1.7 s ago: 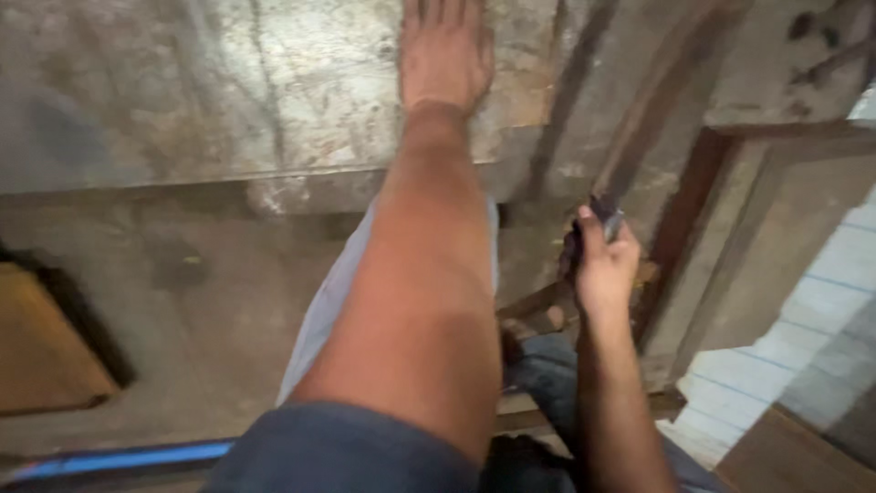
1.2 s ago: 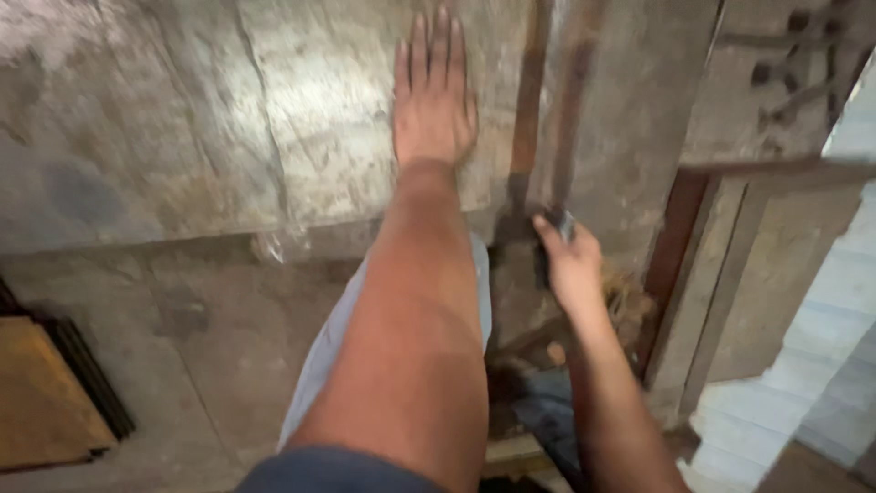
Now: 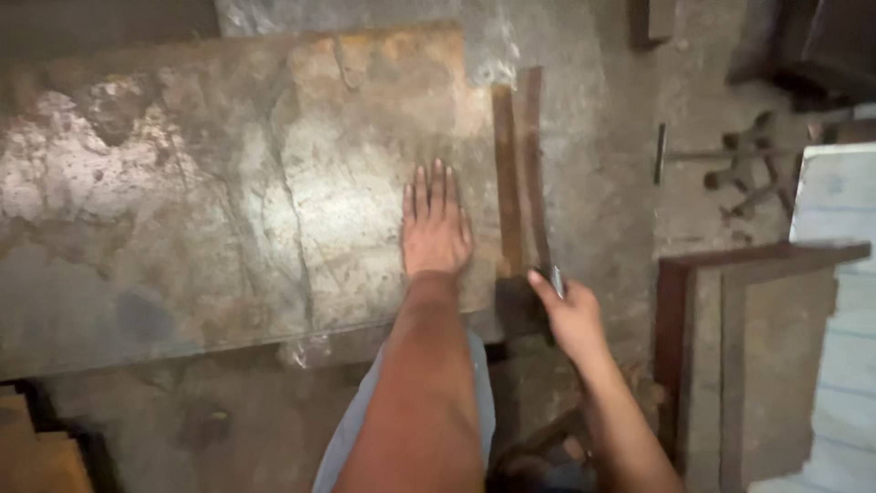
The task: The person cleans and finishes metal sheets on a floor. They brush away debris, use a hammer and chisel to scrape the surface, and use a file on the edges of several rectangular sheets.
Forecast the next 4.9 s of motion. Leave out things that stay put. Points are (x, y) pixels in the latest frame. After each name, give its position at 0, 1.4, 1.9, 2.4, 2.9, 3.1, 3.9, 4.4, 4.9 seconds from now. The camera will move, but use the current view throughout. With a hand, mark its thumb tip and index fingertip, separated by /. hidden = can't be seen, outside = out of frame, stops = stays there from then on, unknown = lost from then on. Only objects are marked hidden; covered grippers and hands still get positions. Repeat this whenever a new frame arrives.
long curved flat steel bar: (537, 199) (504, 261) (780, 273) (510, 279) (813, 299) (564, 227) (785, 380) (535, 255) (589, 276)
left hand: (463, 211)/(448, 167) (466, 198)/(452, 150) (456, 194)/(445, 148) (450, 192)/(444, 151) (447, 253)/(444, 207) (445, 255)/(433, 207) (443, 243)/(424, 196) (439, 232)/(417, 193) (439, 239)/(424, 191)
right hand: (534, 274)/(549, 296) (517, 335)/(512, 343) (660, 305)/(664, 279) (515, 363)/(508, 370) (645, 299)/(638, 272) (562, 278)/(574, 284) (716, 390)/(696, 342) (540, 368)/(541, 365) (553, 350)/(554, 353)

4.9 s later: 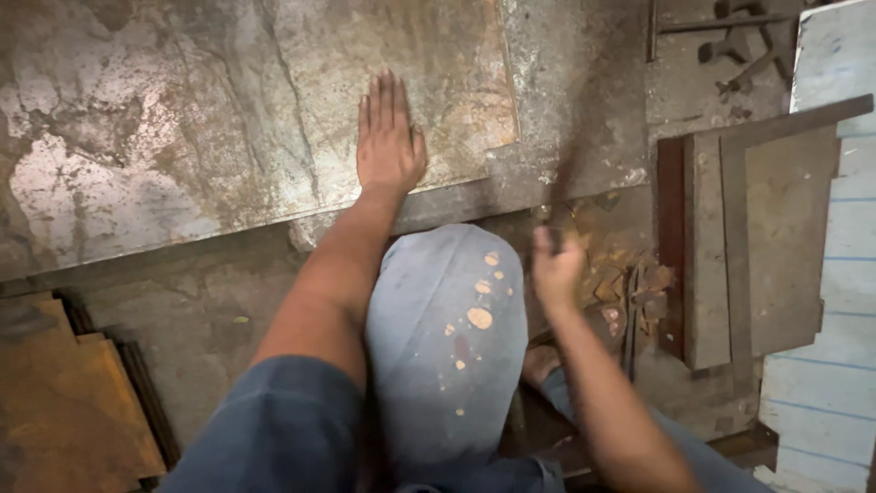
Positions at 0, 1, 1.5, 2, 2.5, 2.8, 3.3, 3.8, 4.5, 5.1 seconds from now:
large rusty notched metal sheet: (230, 89) (230, 89) (230, 89) (230, 89) (230, 89) (230, 89) (230, 89) (230, 89) (230, 89) (207, 71)
long curved flat steel bar: (572, 151) (596, 210) (630, 240) (566, 217) stops
left hand: (417, 129)/(394, 76) (424, 127)/(385, 67) (416, 164)/(366, 104) (423, 194)/(360, 107) (407, 202)/(361, 113) (416, 199)/(365, 107) (403, 191)/(351, 99) (394, 184)/(341, 92) (128, 216)/(141, 245) (100, 228)/(125, 200)
right hand: (540, 231)/(544, 240) (587, 272)/(575, 300) (597, 265)/(589, 280) (696, 288)/(728, 232) (503, 196)/(502, 155) (481, 126)/(478, 92) (438, 77)/(432, 54) (505, 25)/(436, 50) (543, 24)/(546, 24) (530, 31)/(527, 42)

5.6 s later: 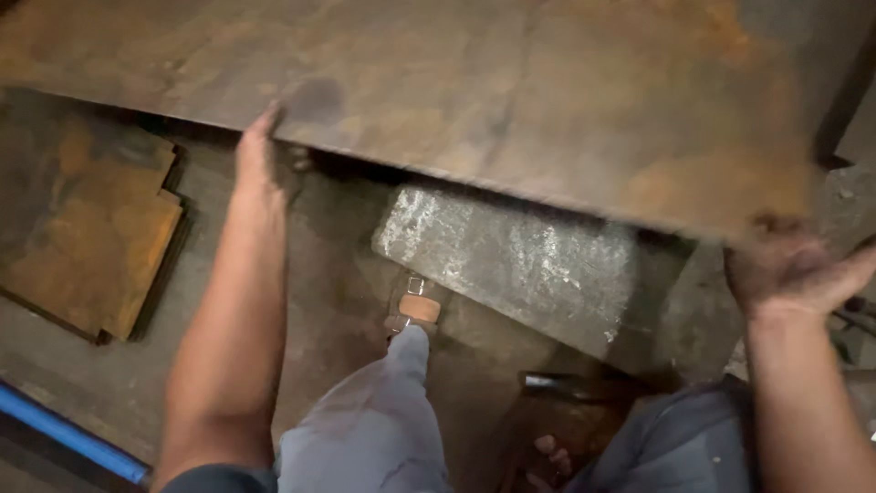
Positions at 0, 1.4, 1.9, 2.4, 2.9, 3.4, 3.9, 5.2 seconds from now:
large rusty notched metal sheet: (424, 75) (464, 134) (463, 127) (659, 124) (634, 119) (542, 141) (416, 207) (502, 155)
left hand: (270, 104)/(287, 110) (214, 194)/(219, 213) (271, 183)/(302, 187) (450, 222)/(470, 212) (516, 44)/(495, 56) (430, 50)/(405, 59) (263, 250)/(273, 263) (364, 185)/(388, 180)
right hand: (874, 227)/(784, 180) (668, 110)/(657, 115) (654, 131)/(641, 134) (744, 185)/(715, 185) (733, 218)/(699, 224) (664, 196)/(636, 196) (564, 183)/(551, 188) (659, 215)/(635, 207)

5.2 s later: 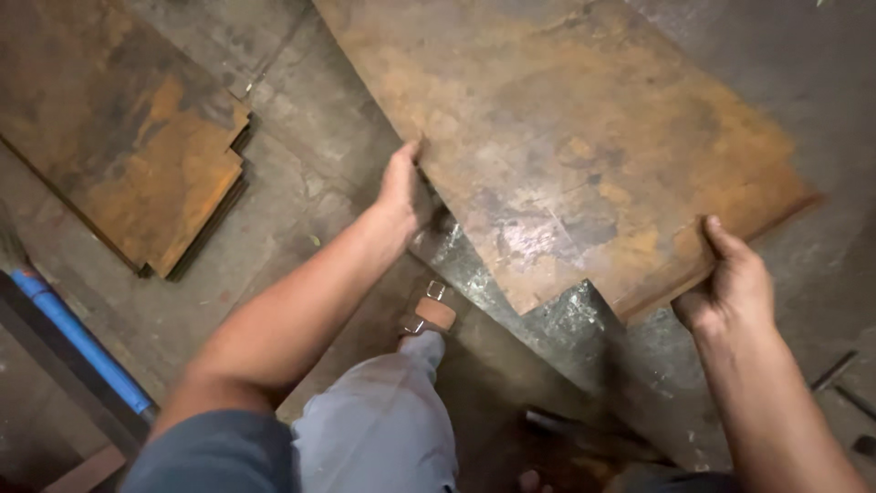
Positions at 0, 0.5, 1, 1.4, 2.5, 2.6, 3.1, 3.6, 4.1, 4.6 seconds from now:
large rusty notched metal sheet: (561, 116) (555, 117) (550, 114) (505, 90) (520, 39) (506, 50) (514, 63) stops
long curved flat steel bar: (589, 438) (589, 438) (589, 438) (589, 438) (589, 438) (589, 438) (589, 438) (589, 438) (640, 460) (805, 469)
left hand: (423, 135)/(446, 138) (390, 57)/(402, 60) (373, 141)/(395, 139) (375, 156)/(394, 152) (705, 206)/(725, 172) (712, 199)/(739, 156) (692, 198)/(717, 147) (687, 199)/(711, 146) (689, 204)/(715, 149) (679, 212)/(699, 158)
right hand: (713, 215)/(689, 207) (713, 234)/(688, 231) (741, 225)/(756, 211) (778, 186)/(773, 173) (759, 207)/(776, 198) (761, 203)/(791, 194) (787, 219)/(875, 209) (628, 434)/(638, 464) (619, 461)/(609, 457) (687, 453)/(653, 454)

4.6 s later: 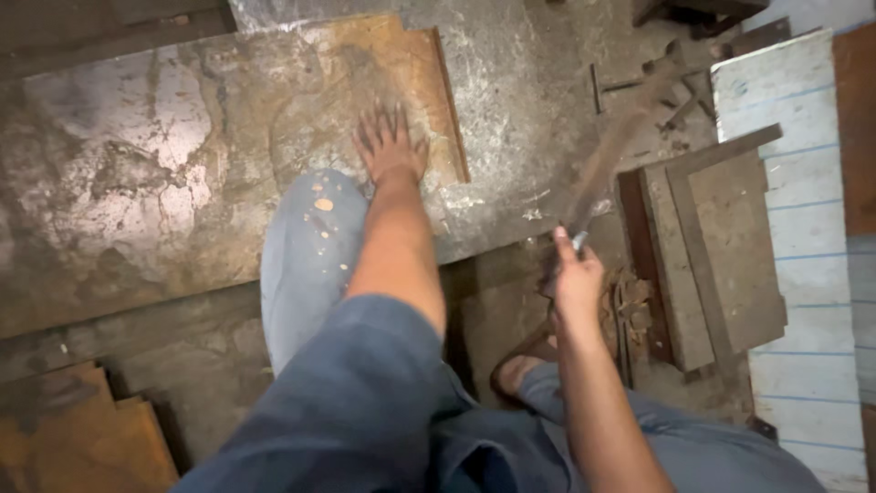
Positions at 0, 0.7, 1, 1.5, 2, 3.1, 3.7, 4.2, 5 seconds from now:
long curved flat steel bar: (600, 178) (496, 77) (467, 85) (555, 1) (538, 121) (536, 126) (484, 145) (587, 128) (533, 147)
left hand: (425, 132)/(399, 97) (460, 181)/(410, 131) (458, 182)/(409, 134) (455, 185)/(409, 135) (458, 185)/(415, 137) (458, 182)/(413, 132) (445, 161)/(416, 134) (449, 173)/(418, 135) (438, 153)/(421, 135)
right hand: (562, 232)/(555, 252) (497, 147)/(501, 150) (480, 143)/(491, 143) (521, 72)/(550, 57) (533, 186)/(536, 187) (533, 197)/(540, 200) (499, 217)/(514, 216) (567, 172)/(574, 164) (524, 236)/(529, 237)

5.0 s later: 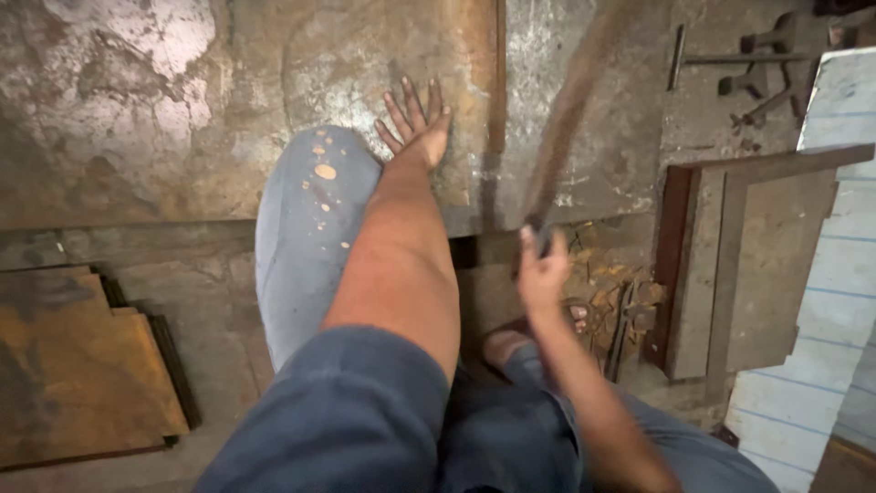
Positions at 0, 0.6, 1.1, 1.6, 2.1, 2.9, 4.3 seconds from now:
long curved flat steel bar: (561, 130) (455, 194) (761, 180) (476, 166) (623, 92) (680, 45) (730, 59)
left hand: (448, 111)/(433, 84) (429, 111)/(417, 72) (449, 103)/(420, 77) (440, 100)/(413, 78) (442, 100)/(421, 79) (462, 157)/(413, 77) (462, 168)/(419, 82)
right hand: (526, 233)/(531, 234) (480, 260)/(502, 263) (655, 239)/(624, 205) (480, 239)/(493, 249) (550, 157)/(594, 140) (551, 103)/(591, 81) (696, 134)/(655, 130)

